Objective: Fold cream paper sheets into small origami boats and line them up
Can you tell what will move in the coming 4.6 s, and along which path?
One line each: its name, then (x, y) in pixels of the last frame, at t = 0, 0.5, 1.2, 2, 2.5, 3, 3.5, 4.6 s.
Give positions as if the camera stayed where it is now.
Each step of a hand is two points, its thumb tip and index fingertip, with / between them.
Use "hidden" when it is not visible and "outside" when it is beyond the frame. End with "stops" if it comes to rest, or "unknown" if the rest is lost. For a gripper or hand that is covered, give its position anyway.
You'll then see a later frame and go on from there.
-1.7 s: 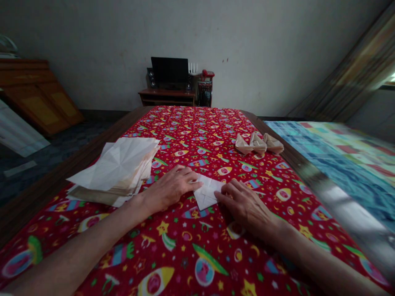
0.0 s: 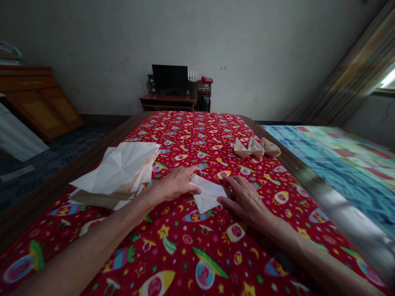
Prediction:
left hand: (197, 190)/(201, 174) (202, 182)/(201, 182) (200, 202)/(204, 200) (196, 188)/(191, 194) (203, 199)/(213, 195) (200, 213)/(217, 198) (206, 219)/(214, 199) (182, 203)/(193, 186)
right hand: (223, 199)/(222, 177) (225, 190)/(223, 190) (225, 204)/(222, 204) (225, 192)/(229, 198) (225, 192)/(230, 197) (230, 191)/(231, 196) (220, 226)/(213, 193) (215, 200)/(214, 203)

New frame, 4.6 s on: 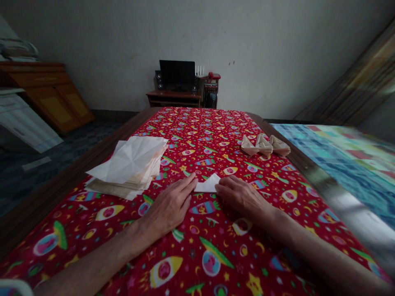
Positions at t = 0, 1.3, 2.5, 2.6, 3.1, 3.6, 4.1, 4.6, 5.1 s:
folded cream origami paper: (210, 185) (209, 181) (210, 189) (210, 190) (211, 194) (211, 195) stops
left hand: (189, 195)/(200, 180) (196, 189)/(193, 168) (200, 185)/(210, 182) (202, 185)/(210, 184) (206, 198)/(211, 197) (204, 203)/(209, 206) (200, 197)/(201, 200) (198, 192)/(197, 197) (197, 190)/(195, 194)
right hand: (221, 195)/(221, 197) (220, 187)/(221, 191) (221, 188)/(218, 188) (220, 187)/(217, 188) (218, 193)/(215, 191) (220, 200)/(215, 196) (223, 201)/(220, 204) (219, 194)/(221, 200) (220, 193)/(223, 197)

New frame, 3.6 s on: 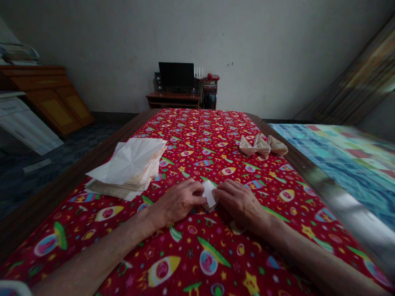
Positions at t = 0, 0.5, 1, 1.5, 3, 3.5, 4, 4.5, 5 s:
folded cream origami paper: (209, 195) (207, 196) (207, 197) (207, 196) (206, 197) (207, 196) (209, 193) (215, 183) (210, 192)
left hand: (202, 203)/(207, 206) (198, 197)/(199, 200) (196, 192)/(195, 197) (196, 190)/(193, 194) (180, 203)/(203, 194) (187, 189)/(193, 188) (202, 185)/(196, 194) (210, 193)/(213, 182) (201, 193)/(202, 195)
right hand: (218, 200)/(213, 196) (221, 201)/(218, 204) (217, 194)/(219, 200) (218, 193)/(222, 197) (233, 213)/(209, 197) (235, 214)/(212, 199) (214, 201)/(213, 198) (216, 180)/(217, 180) (215, 189)/(216, 190)

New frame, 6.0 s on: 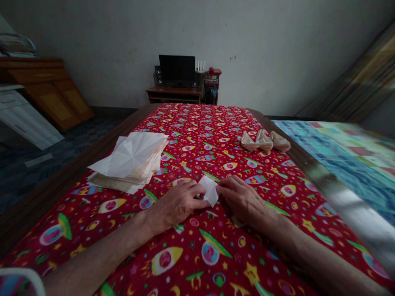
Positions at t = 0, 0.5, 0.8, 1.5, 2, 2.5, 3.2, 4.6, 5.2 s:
folded cream origami paper: (210, 190) (207, 191) (207, 185) (205, 185) (205, 185) (208, 183) (205, 179) (201, 182) (202, 178)
left hand: (202, 204)/(210, 207) (202, 203)/(203, 198) (202, 196)/(202, 197) (199, 188)/(194, 191) (197, 188)/(195, 188) (204, 200)/(214, 187) (209, 205)/(212, 188) (189, 188)/(197, 183) (204, 184)/(205, 176)
right hand: (222, 197)/(217, 196) (224, 203)/(213, 199) (222, 199)/(215, 199) (216, 185)/(220, 189) (214, 183)/(218, 185) (214, 182)/(218, 186) (213, 210)/(204, 189) (211, 187)/(211, 188) (212, 181)/(213, 185)

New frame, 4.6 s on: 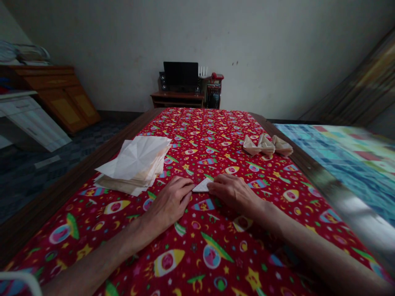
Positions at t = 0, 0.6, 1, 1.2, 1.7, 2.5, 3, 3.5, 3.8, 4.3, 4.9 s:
folded cream origami paper: (204, 186) (205, 181) (211, 177) (211, 178) (211, 183) (211, 188) (213, 188) (221, 192) (219, 195) (220, 197) (218, 200)
left hand: (191, 191)/(199, 186) (206, 188)/(207, 179) (210, 182)/(216, 175) (207, 184)/(216, 178) (209, 184)/(214, 185) (205, 189)/(212, 180) (211, 188)/(212, 171) (208, 182)/(214, 181) (209, 190)/(213, 189) (209, 194)/(212, 197) (210, 192)/(212, 195)
right hand: (213, 190)/(213, 192) (214, 184)/(216, 188) (216, 185)/(216, 188) (216, 184)/(216, 183) (216, 184)/(215, 182) (221, 185)/(219, 189) (219, 184)/(215, 185) (221, 186)/(217, 187) (218, 191)/(213, 189) (219, 195)/(216, 195) (219, 196)/(215, 197)

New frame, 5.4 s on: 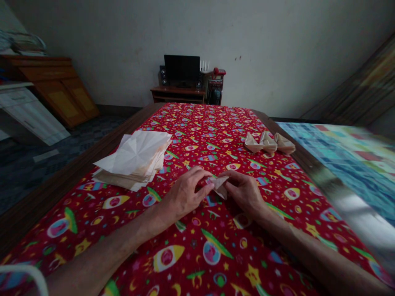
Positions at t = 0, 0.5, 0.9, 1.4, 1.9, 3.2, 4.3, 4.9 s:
folded cream origami paper: (218, 185) (212, 190) (213, 192) (213, 194) (212, 195) (212, 186) stops
left hand: (213, 185)/(213, 178) (206, 190)/(210, 192) (206, 191)/(207, 195) (205, 190)/(204, 194) (205, 192)/(200, 195) (209, 188)/(201, 194) (204, 187)/(206, 190) (205, 185)/(208, 187)
right hand: (225, 183)/(218, 181) (225, 193)/(217, 191) (222, 193)/(221, 197) (221, 191)/(222, 196) (222, 193)/(223, 196) (220, 186)/(223, 193) (222, 191)/(218, 191) (218, 187)/(217, 183)

